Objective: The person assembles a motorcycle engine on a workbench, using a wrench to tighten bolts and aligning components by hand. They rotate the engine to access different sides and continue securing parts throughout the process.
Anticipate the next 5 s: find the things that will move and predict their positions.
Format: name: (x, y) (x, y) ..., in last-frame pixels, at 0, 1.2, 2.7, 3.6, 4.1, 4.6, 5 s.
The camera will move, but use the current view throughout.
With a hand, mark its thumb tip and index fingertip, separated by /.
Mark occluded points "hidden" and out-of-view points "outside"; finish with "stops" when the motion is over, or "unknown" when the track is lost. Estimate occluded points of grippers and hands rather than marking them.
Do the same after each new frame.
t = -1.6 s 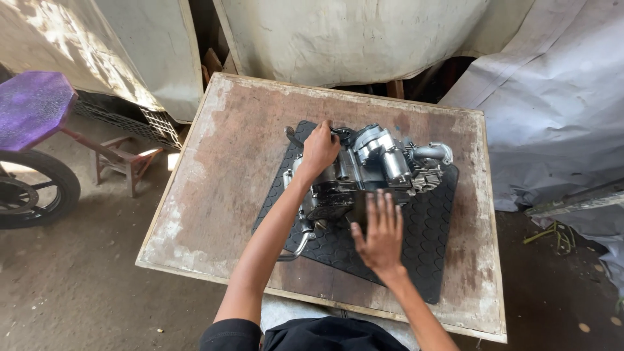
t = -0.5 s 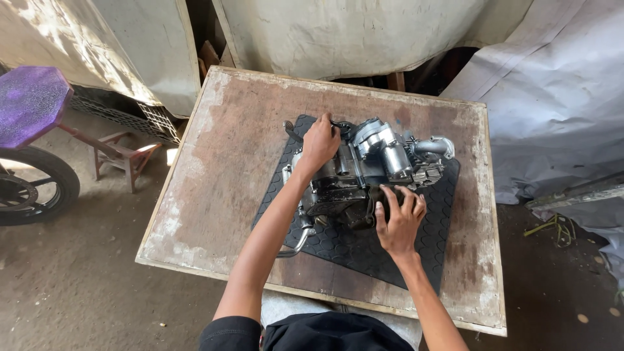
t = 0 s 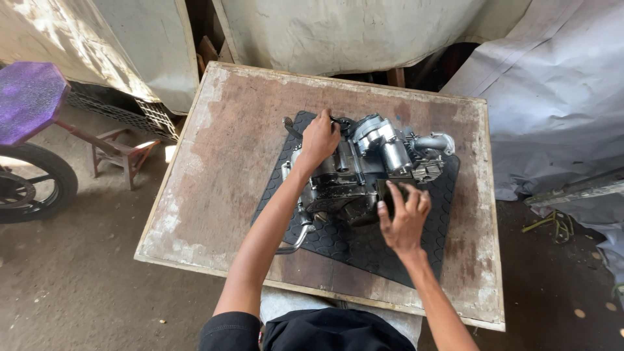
silver and black motorcycle engine: (353, 169) (350, 168) (354, 168) (355, 159) (352, 156) (355, 170) (361, 169)
dark olive sandpaper sheet: (387, 195) (410, 146) (396, 149) (373, 114) (370, 108) (393, 130) (419, 127)
left hand: (335, 125)/(328, 111) (327, 129)/(324, 116) (345, 140)/(332, 129) (339, 161)/(324, 159) (343, 165)/(331, 154) (341, 194)/(319, 175) (345, 155)/(327, 132)
right hand: (378, 203)/(388, 182) (400, 172)/(396, 149) (386, 166)/(396, 164) (372, 138)/(375, 120) (373, 124)/(370, 109) (385, 145)/(386, 114) (421, 128)/(421, 110)

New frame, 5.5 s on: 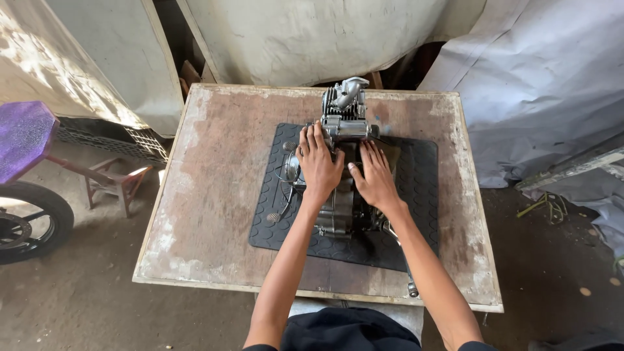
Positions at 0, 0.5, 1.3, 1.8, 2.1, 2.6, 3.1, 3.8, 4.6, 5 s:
left hand: (339, 154)/(317, 122) (338, 152)/(319, 120) (335, 145)/(316, 120) (338, 143)/(324, 122) (337, 142)/(324, 122) (336, 142)/(324, 124) (337, 136)/(324, 122) (305, 118)/(308, 123) stops
right hand: (351, 163)/(360, 143) (368, 156)/(381, 149) (380, 146)/(384, 148) (373, 145)/(381, 145) (375, 147)/(382, 145) (374, 148)/(381, 146) (380, 149)/(382, 146) (384, 145)/(380, 144) (407, 137)/(400, 146) (405, 144)/(403, 149)

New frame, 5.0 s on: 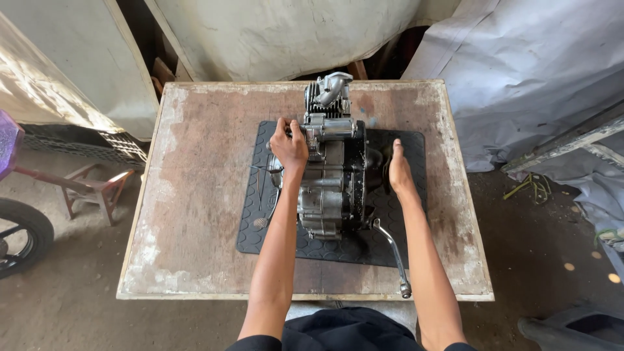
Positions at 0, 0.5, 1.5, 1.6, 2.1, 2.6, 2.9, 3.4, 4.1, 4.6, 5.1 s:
dark olive sandpaper sheet: (386, 167) (384, 159) (387, 163) (388, 163) (383, 157) (375, 156) (373, 156) (373, 156) (376, 149) stops
right hand: (398, 143)/(396, 147) (392, 141)/(387, 155) (404, 141)/(388, 154) (406, 141)/(384, 152) (406, 138)/(388, 147) (399, 137)/(378, 145) (382, 147)/(376, 144) (372, 146)/(377, 147) (377, 150)/(381, 142) (364, 154)/(377, 143) (367, 154)/(378, 140)

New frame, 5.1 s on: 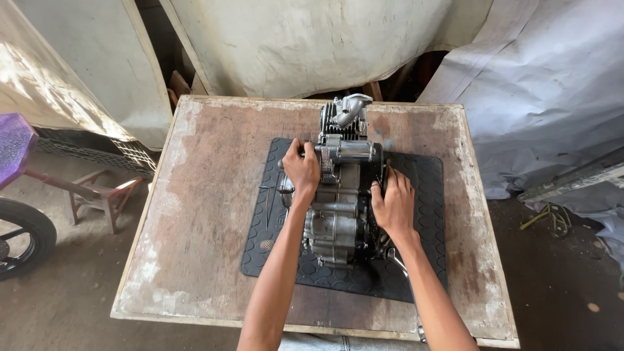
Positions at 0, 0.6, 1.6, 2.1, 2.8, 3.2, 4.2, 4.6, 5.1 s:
silver and black motorcycle engine: (339, 192) (338, 188) (341, 195) (340, 195) (342, 196) (348, 202) stops
dark olive sandpaper sheet: (384, 175) (385, 175) (389, 181) (390, 182) (388, 183) (395, 187) (394, 188) (398, 184) (390, 175)
left hand: (304, 143)/(310, 152) (307, 143)/(313, 149) (307, 145)/(311, 154) (305, 146)/(310, 156) (306, 148)/(311, 157) (314, 152)/(320, 161) (315, 153)/(323, 157) (315, 162)/(323, 163) (307, 166)/(313, 167)
right hand: (374, 182)/(386, 168) (378, 183)/(386, 166) (379, 187)/(389, 172) (382, 184)/(392, 177) (379, 185)/(392, 175) (394, 189)/(397, 181) (372, 197)/(393, 176) (403, 185)/(396, 170) (387, 182)/(390, 169)

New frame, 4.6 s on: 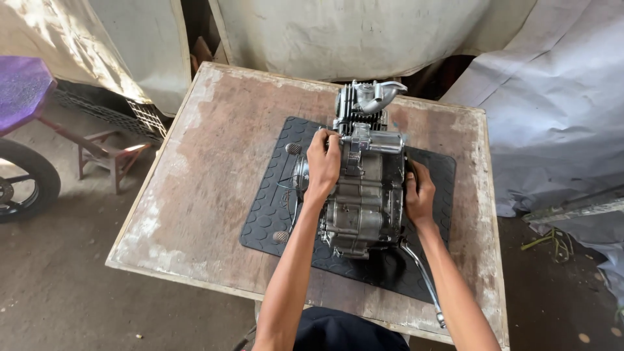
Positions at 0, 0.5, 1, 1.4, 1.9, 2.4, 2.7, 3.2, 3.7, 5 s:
dark olive sandpaper sheet: (409, 171) (402, 162) (402, 159) (412, 173) (420, 177) (419, 183) (414, 163) (421, 167) (424, 174) (416, 177)
left hand: (331, 135)/(339, 139) (323, 139)/(329, 141) (320, 137)/(328, 140) (321, 136)/(330, 136) (322, 138)/(331, 139) (325, 137)/(332, 140) (322, 137)/(329, 139) (322, 137)/(328, 138) (323, 138)/(330, 137) (314, 137)/(325, 136)
right hand: (414, 171)/(409, 157) (399, 167)/(403, 156) (400, 163)/(402, 158) (418, 164)/(410, 165) (430, 151)/(427, 152) (430, 153)/(425, 154) (425, 147)/(415, 143) (436, 148)/(426, 153) (435, 146)/(425, 153) (419, 154)/(412, 158)

